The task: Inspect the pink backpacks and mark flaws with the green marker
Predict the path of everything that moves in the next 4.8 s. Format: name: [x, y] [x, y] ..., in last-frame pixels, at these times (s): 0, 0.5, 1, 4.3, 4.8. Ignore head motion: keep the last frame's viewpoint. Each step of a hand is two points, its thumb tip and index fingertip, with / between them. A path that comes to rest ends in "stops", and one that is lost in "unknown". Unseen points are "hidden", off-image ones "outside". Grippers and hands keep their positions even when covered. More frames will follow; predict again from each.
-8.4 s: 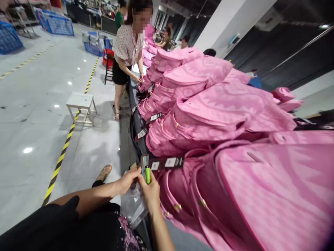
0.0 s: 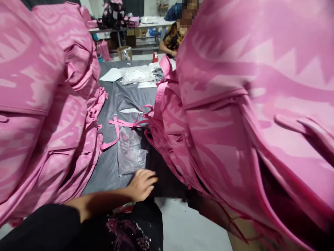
green marker: hidden [192, 226] [154, 190] [188, 236] [169, 231]
clear plastic bag: [130, 152] [132, 171] [133, 169] [128, 121] [128, 121]
left hand: [150, 185]/[155, 177] [129, 181]/[128, 173] [120, 141]/[119, 140] [143, 241]/[143, 220] unknown

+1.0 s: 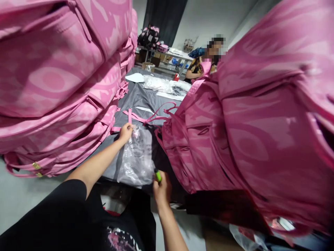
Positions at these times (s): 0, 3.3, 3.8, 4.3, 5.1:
green marker: [158, 176] [191, 225] [170, 216] [153, 209] [177, 187]
clear plastic bag: [136, 157] [143, 115] stops
pink backpack: hidden [128, 177] [129, 176] [129, 176] [127, 166]
left hand: [135, 124]/[133, 123] [135, 222]/[139, 203] unknown
right hand: [155, 173]/[153, 169] [174, 213]/[174, 207] unknown

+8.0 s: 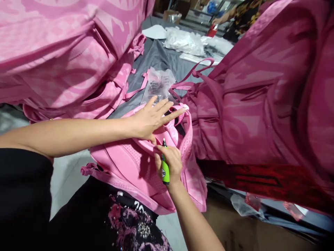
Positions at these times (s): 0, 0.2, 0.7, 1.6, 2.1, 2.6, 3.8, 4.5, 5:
green marker: [165, 167] [166, 164] [167, 129] [168, 139] [168, 141] [164, 140] [143, 147] [141, 143] [134, 138]
pink backpack: [149, 160] [149, 158] [147, 155] [148, 151] [147, 151] [143, 150] [148, 167] [145, 164] [143, 158]
left hand: [157, 136]/[183, 110] [156, 134]/[179, 110] [157, 127]/[171, 110] [159, 122]/[170, 109] [159, 122]/[169, 109] [158, 120]/[168, 111] [131, 132]/[139, 105] [122, 126]/[138, 106] [122, 124]/[138, 104]
right hand: [156, 154]/[155, 147] [156, 155]/[157, 146] [167, 130]/[170, 118] [162, 138]/[158, 135] [160, 138]/[157, 135] [159, 138]/[158, 135] [138, 147]/[136, 143] [136, 142]/[133, 136] [129, 137]/[127, 131]

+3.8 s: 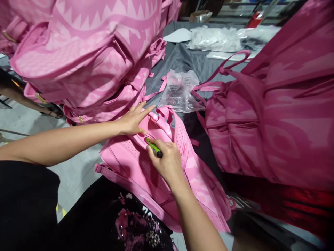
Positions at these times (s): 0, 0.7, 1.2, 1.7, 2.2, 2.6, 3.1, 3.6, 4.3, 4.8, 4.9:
green marker: [154, 148] [152, 144] [146, 138] [142, 135] [145, 136] [146, 136] [143, 135] [146, 134] [181, 108] hidden hidden
pink backpack: [159, 171] [156, 166] [154, 160] [152, 157] [151, 158] [151, 157] [150, 159] [150, 158] [149, 152] [153, 139] [152, 137]
left hand: [144, 132]/[154, 106] [136, 126]/[153, 107] [136, 124]/[153, 105] [134, 124]/[153, 106] [134, 122]/[153, 106] [135, 122]/[153, 107] [136, 122]/[152, 107] [136, 122]/[152, 107] [134, 120]/[152, 106] [133, 118]/[151, 109] [134, 117]/[151, 109]
right hand: [149, 147]/[147, 143] [147, 142]/[145, 136] [141, 136]/[139, 131] [138, 134]/[139, 129] [139, 133]/[139, 129] [139, 133]/[139, 130] [139, 132]/[139, 129] [138, 132]/[138, 128] [181, 110]/[178, 101] unknown

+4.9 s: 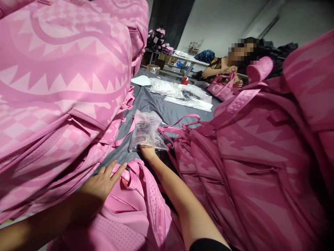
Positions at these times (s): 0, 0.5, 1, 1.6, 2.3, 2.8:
green marker: hidden hidden hidden [178, 179] [173, 242] hidden
pink backpack: [128, 213] [123, 224] [121, 240] outside outside outside
left hand: [102, 183]/[124, 166] [97, 188]/[123, 167] [97, 188]/[123, 166] [112, 192]/[128, 169] [102, 237]/[110, 222] [91, 215]/[86, 191]

